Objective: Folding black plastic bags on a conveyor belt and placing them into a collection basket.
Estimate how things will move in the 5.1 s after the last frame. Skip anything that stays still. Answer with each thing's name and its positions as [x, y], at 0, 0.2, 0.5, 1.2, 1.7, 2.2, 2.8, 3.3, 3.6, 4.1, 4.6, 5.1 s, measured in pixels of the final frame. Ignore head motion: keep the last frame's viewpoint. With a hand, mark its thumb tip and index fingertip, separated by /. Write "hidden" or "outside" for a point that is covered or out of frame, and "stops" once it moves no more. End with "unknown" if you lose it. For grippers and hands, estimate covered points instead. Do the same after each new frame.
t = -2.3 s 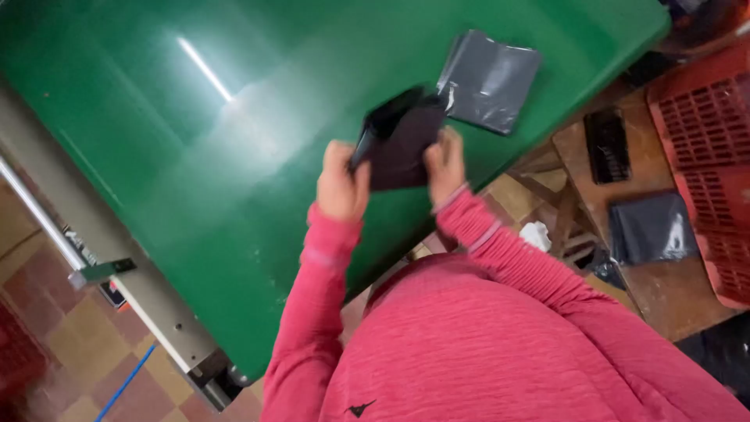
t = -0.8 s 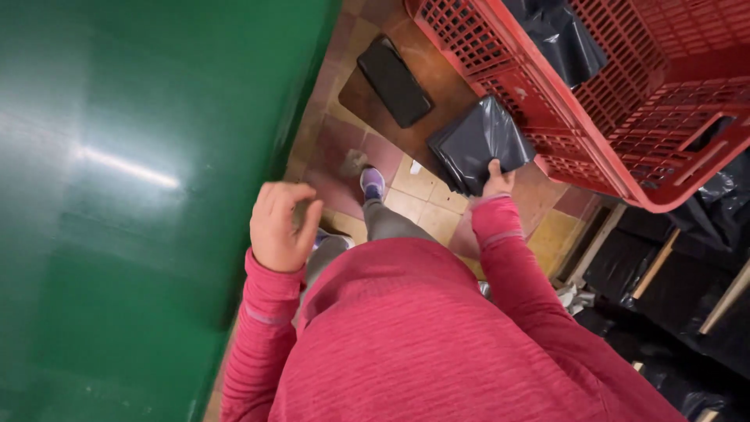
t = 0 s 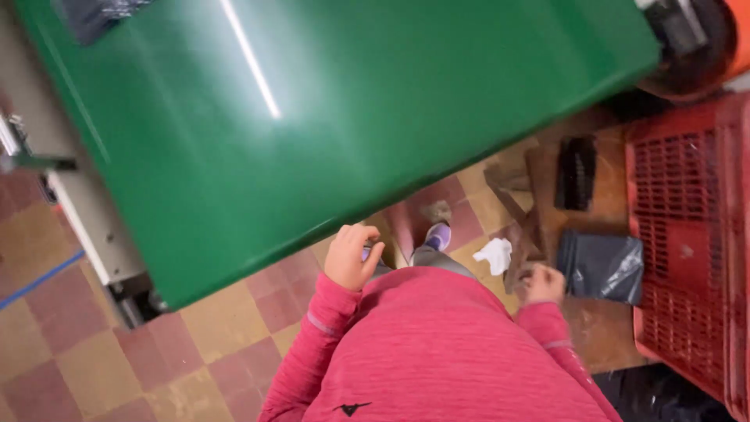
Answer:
black plastic bag: hidden [329, 1] [329, 1] [267, 30] outside outside [289, 29] [313, 82] [335, 98] [187, 204] stops
black plastic bag: [103, 14] [103, 14] [103, 14] [103, 14] [103, 14] [103, 14] [103, 14] [103, 14] [103, 14] [103, 14] outside outside
left hand: [380, 245]/[375, 236] [374, 234]/[364, 214] [384, 187]/[385, 148] [285, 93]/[281, 86] [279, 22]/[268, 17] [288, 18]/[306, 17] [298, 113]/[266, 73] [326, 141]/[331, 137] [333, 95]/[326, 102] [198, 224]/[203, 231] [133, 277]/[121, 262] [61, 328]/[59, 312]
right hand: [539, 264]/[540, 266] [473, 204]/[479, 195] [447, 187]/[449, 176] [466, 82]/[467, 59] outside outside [398, 88]/[389, 77] [342, 167]/[328, 155] [397, 134]/[394, 121] [313, 189]/[314, 184] [200, 251]/[172, 245] [184, 295]/[174, 285]

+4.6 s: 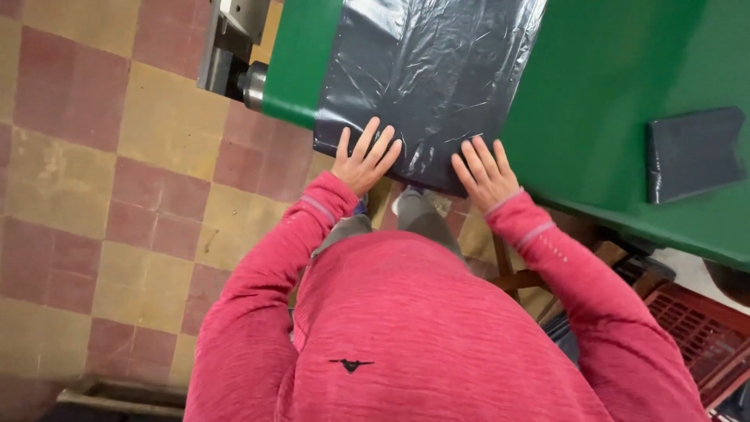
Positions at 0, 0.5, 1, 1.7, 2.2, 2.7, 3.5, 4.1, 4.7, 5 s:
black plastic bag: [695, 155] [695, 155] [695, 155] [695, 155] [695, 155] [695, 155] [695, 155] outside outside [686, 386]
black plastic bag: [428, 76] [435, 74] [427, 78] [435, 106] [436, 130] [468, 150] [650, 178] [743, 145] [706, 325] [639, 363]
left hand: [383, 159]/[397, 139] [336, 184]/[349, 167] outside [336, 20]/[388, 37] [372, 145]/[380, 114] [440, 156]/[439, 157] [679, 159]/[678, 145] outside outside outside
right hand: [472, 176]/[456, 153] [461, 220]/[459, 205] [522, 21]/[537, 5] [507, 119]/[505, 104] [482, 171]/[475, 163] [444, 206]/[442, 187] [681, 198]/[706, 196] outside [742, 357]/[727, 353] [654, 393]/[652, 391]

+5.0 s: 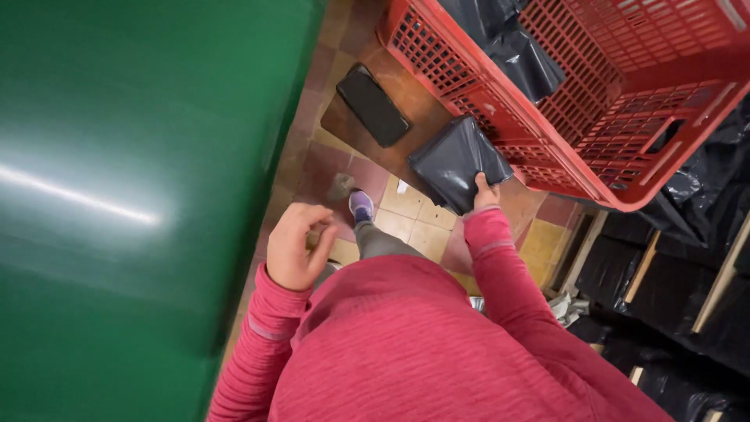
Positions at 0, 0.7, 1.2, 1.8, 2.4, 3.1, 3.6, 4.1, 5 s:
black plastic bag: [461, 162] [489, 112] stops
black plastic bag: hidden hidden outside outside outside outside outside outside [10, 338]
left hand: [334, 228]/[327, 214] [273, 275]/[258, 271] [178, 336]/[165, 346] [164, 201]/[151, 185] outside outside outside [70, 219]/[76, 213] outside
right hand: [481, 172]/[485, 165] [438, 184]/[465, 163] [243, 205]/[246, 196] [248, 150]/[246, 144] outside outside [51, 87]/[25, 90] [83, 220]/[41, 218] [106, 173]/[108, 153]

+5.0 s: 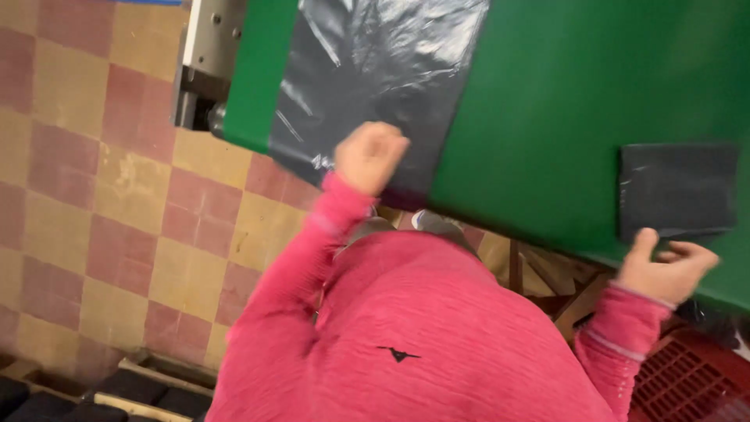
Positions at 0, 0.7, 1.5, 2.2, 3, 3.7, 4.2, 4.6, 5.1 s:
black plastic bag: [677, 191] [677, 191] [677, 191] [677, 191] [677, 191] [677, 191] [677, 191] [581, 177] [589, 286]
black plastic bag: [377, 82] [331, 122] [319, 97] [310, 90] [308, 135] [354, 162] [527, 185] [569, 166] [557, 243]
left hand: [402, 139]/[395, 137] [224, 174]/[235, 178] [235, 20]/[239, 21] [301, 94]/[308, 76] [246, 164]/[243, 162] [333, 142]/[322, 119] [528, 161]/[515, 144] [586, 144]/[572, 124] [587, 263]/[616, 265]
right hand: [647, 244]/[674, 251] [367, 219]/[366, 213] [399, 78]/[383, 93] [350, 65]/[357, 50] [261, 182]/[255, 144] [358, 183]/[357, 174] [550, 208]/[587, 218] [595, 188]/[634, 195] [576, 263]/[614, 250]

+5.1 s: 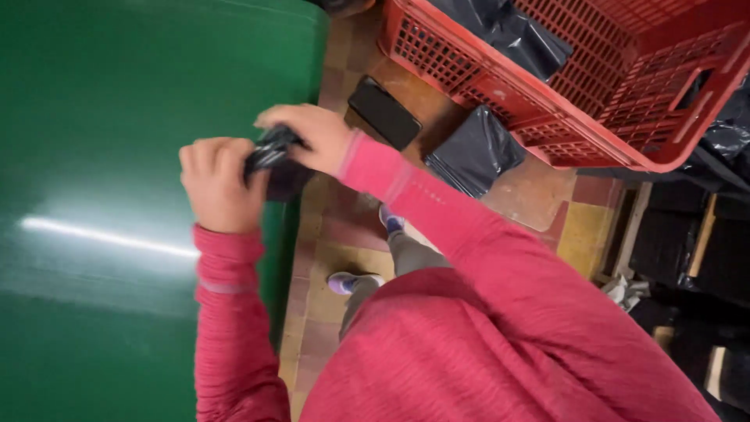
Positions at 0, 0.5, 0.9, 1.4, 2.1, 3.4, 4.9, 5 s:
black plastic bag: [281, 168] [482, 170] hidden hidden hidden hidden hidden hidden
black plastic bag: [279, 159] [480, 159] [475, 147] [503, 95] stops
black plastic bag: hidden hidden hidden outside outside outside [135, 152] [144, 153]
left hand: [263, 163]/[249, 146] [368, 241]/[358, 226] [335, 274]/[324, 263] [280, 345]/[264, 343] [247, 234]/[207, 212] [15, 197]/outside [130, 174]/[170, 180] [144, 179]/[158, 178]
right hand: [289, 150]/[262, 119] [511, 166]/[517, 160] [499, 160]/[510, 159] [319, 245]/[320, 243] [296, 142]/[294, 146] [72, 80]/[55, 58] [228, 169]/[214, 168] [222, 147]/[215, 147]

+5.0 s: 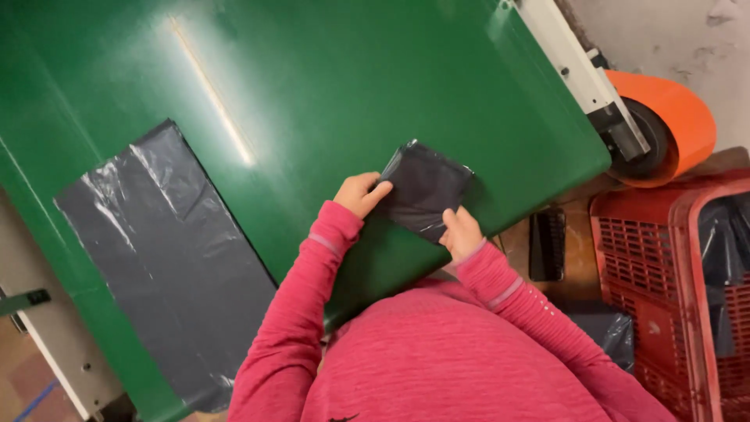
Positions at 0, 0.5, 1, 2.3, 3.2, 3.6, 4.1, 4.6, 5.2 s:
black plastic bag: [425, 190] [301, 238] [301, 238] [301, 238] [301, 238] [301, 238] [301, 238] [301, 238] [417, 128]
black plastic bag: [166, 260] [166, 260] [105, 330] [166, 257] [128, 284] [143, 295] [199, 282] [258, 270] [416, 123]
left hand: [387, 187]/[389, 190] [348, 230]/[335, 221] [186, 409]/[138, 392] [118, 215]/[103, 207] [144, 318]/[106, 295] [156, 328]/[155, 328] [180, 271]/[181, 269] [232, 271]/[223, 268] [396, 111]/[381, 110]
right hand: [444, 212]/[437, 203] [485, 257]/[498, 249] [268, 316]/[264, 315] [228, 200]/[234, 179] [250, 270]/[233, 264] [174, 337]/[150, 317] [258, 280]/[255, 273] [322, 264]/[330, 253] [437, 127]/[461, 110]

